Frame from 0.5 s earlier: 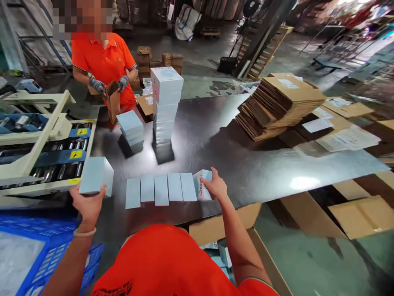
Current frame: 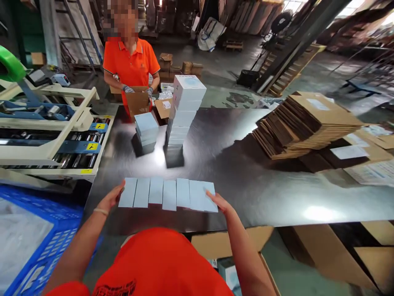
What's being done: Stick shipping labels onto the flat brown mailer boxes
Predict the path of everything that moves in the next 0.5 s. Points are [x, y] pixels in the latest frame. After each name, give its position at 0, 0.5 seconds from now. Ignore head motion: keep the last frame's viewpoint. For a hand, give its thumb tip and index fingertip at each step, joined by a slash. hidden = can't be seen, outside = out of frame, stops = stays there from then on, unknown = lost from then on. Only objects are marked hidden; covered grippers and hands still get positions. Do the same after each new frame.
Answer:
right hand: [204, 188]/[203, 194] [198, 215]/[201, 207]

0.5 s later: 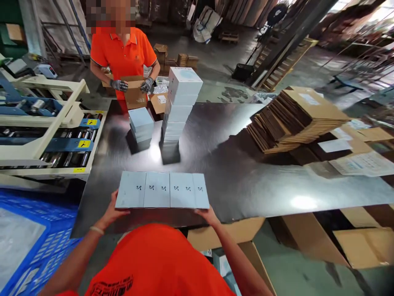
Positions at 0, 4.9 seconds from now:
right hand: [195, 210]/[197, 202] outside

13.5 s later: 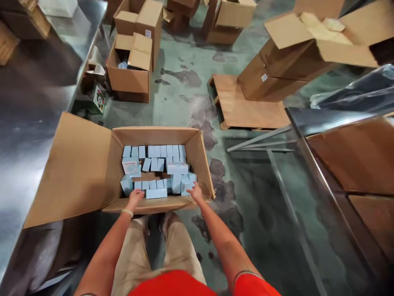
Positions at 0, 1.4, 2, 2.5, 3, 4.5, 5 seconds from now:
light blue product box: hidden [151, 173] [153, 152] [154, 157] stops
light blue product box: [177, 183] [172, 177] [165, 158] [162, 159] stops
light blue product box: hidden hidden [177, 171] [179, 170] hidden [169, 163] [169, 163]
light blue product box: [186, 187] [186, 187] [186, 187] [186, 187] [185, 185] [178, 162] [178, 162]
light blue product box: hidden [195, 184] [195, 184] [195, 184] [195, 184] [188, 174] [186, 169]
left hand: [146, 192]/[141, 191] [147, 179]/[145, 172] [154, 159]/[149, 154] [161, 162]/[158, 155] unknown

